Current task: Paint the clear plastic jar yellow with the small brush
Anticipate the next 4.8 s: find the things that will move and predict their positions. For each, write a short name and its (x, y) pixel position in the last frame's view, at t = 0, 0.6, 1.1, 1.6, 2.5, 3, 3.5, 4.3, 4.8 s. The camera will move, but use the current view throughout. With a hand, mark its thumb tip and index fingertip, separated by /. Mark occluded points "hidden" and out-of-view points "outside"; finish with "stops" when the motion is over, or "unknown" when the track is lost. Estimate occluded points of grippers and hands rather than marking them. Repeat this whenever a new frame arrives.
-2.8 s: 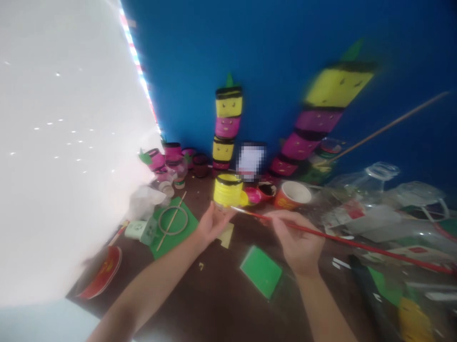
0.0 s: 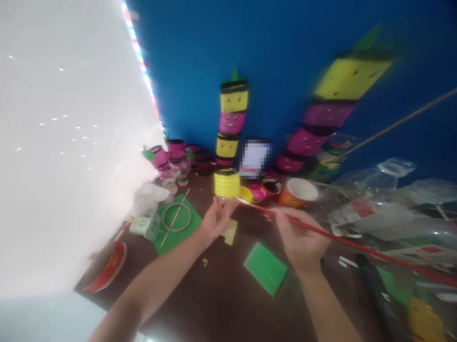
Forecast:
yellow painted plastic jar with black rim: (227, 185) (227, 185) (227, 186) (230, 187) (236, 189) (231, 187) (231, 186) (224, 184) (223, 183)
long red-handled paintbrush: (332, 236) (330, 241) (334, 235) (352, 237) (353, 232) (337, 236) (328, 233) (341, 227) (302, 220)
right hand: (278, 213)/(274, 211) (278, 216)/(274, 213) (285, 213)/(280, 211) (306, 215)/(301, 213) (315, 215)/(308, 215) (284, 215)/(281, 214) (277, 214)/(273, 212) (290, 205)/(289, 206) (263, 205)/(261, 205)

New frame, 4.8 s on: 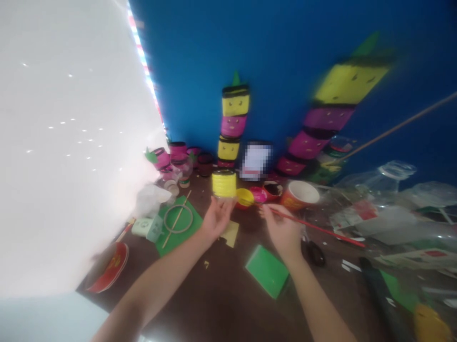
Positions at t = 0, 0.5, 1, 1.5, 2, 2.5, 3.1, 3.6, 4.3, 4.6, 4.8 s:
long red-handled paintbrush: (303, 222) (321, 225) (313, 225) (316, 227) (326, 230) (318, 234) (316, 234) (316, 220) (322, 227) (315, 236) (306, 234)
right hand: (264, 207)/(263, 207) (283, 208)/(280, 208) (274, 208)/(271, 208) (276, 209)/(273, 210) (282, 210)/(278, 210) (273, 213)/(269, 211) (275, 214)/(271, 213) (277, 203)/(276, 205) (287, 207)/(287, 208) (275, 215)/(275, 215) (265, 213)/(265, 213)

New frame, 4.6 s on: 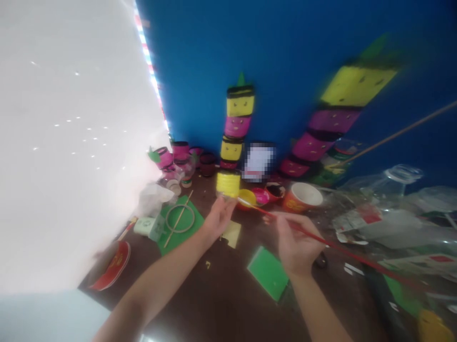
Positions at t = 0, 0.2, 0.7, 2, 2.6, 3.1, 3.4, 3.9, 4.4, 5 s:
yellow painted plastic jar with black rim: (228, 184) (229, 185) (230, 185) (230, 185) (229, 186) (231, 190) (240, 199) (247, 204) (243, 202) (247, 205)
long red-handled paintbrush: (320, 239) (311, 237) (307, 233) (314, 240) (319, 237) (363, 282) (370, 296) (377, 303) (376, 301) (373, 286)
left hand: (221, 197)/(227, 193) (222, 196)/(227, 194) (224, 196)/(227, 195) (224, 197)/(227, 195) (218, 196)/(229, 192) (224, 203)/(229, 195) (234, 211)/(240, 198) (233, 211)/(241, 199) (224, 204)/(237, 199) (232, 209)/(245, 203)
right hand: (279, 216)/(279, 217) (269, 214)/(268, 215) (268, 213)/(268, 213) (272, 216)/(272, 216) (279, 213)/(279, 214) (311, 237)/(310, 236) (323, 253)/(319, 252) (320, 254)/(312, 253) (322, 254)/(315, 253) (329, 253)/(322, 252)

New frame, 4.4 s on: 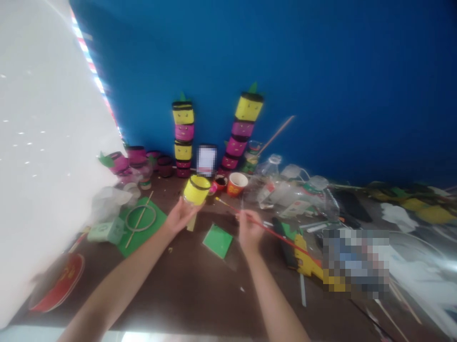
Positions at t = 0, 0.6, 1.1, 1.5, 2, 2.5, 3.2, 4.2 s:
yellow painted plastic jar with black rim: (196, 191) (198, 193) (203, 192) (204, 193) (202, 192) (180, 180) (183, 181) (190, 183)
long red-handled paintbrush: (266, 229) (264, 222) (264, 219) (262, 219) (264, 218) (242, 193) (234, 191) (242, 200)
left hand: (181, 194)/(192, 190) (187, 197)/(197, 192) (200, 206)/(205, 202) (200, 207)/(205, 204) (198, 206)/(204, 202) (176, 191)/(184, 186) (181, 190)/(186, 187) (186, 195)/(188, 193)
right hand: (242, 212)/(240, 213) (245, 210)/(244, 211) (249, 210)/(247, 211) (242, 210)/(241, 212) (243, 209)/(244, 211) (222, 186)/(223, 190) (214, 187)/(215, 191) (224, 194)/(225, 196)

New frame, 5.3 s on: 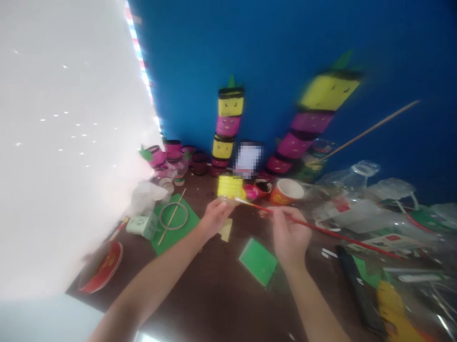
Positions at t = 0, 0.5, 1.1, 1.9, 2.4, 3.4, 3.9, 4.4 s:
yellow painted plastic jar with black rim: (230, 188) (229, 188) (229, 188) (229, 189) (226, 187) (216, 182) stops
long red-handled paintbrush: (308, 225) (314, 228) (319, 231) (322, 229) (329, 232) (304, 210) (283, 205) (284, 207)
left hand: (226, 202)/(228, 199) (226, 202)/(228, 198) (225, 202)/(228, 198) (229, 204)/(228, 198) (226, 200)/(224, 196) (223, 194)/(210, 191) stops
right hand: (276, 209)/(273, 210) (279, 210)/(276, 211) (282, 212)/(279, 213) (282, 209)/(279, 211) (288, 210)/(285, 211) (271, 195)/(271, 198) (255, 194)/(255, 196) (255, 196)/(254, 197)

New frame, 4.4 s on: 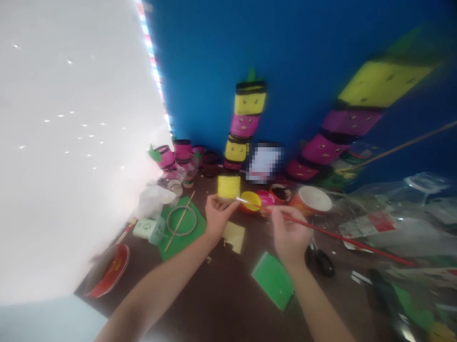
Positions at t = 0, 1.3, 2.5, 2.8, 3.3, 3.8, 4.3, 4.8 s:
long red-handled paintbrush: (311, 226) (318, 225) (306, 235) (309, 234) (324, 229) (335, 227) (326, 223) (317, 220)
left hand: (237, 203)/(222, 197) (235, 201)/(222, 198) (238, 204)/(221, 197) (237, 203)/(222, 198) (236, 202)/(221, 198) (233, 201)/(225, 198) (227, 198)/(231, 200) (210, 194)/(234, 196)
right hand: (275, 208)/(273, 209) (279, 206)/(278, 208) (264, 213)/(262, 211) (269, 212)/(267, 211) (283, 208)/(281, 210) (294, 205)/(294, 207) (297, 207)/(294, 209) (300, 209)/(296, 210)

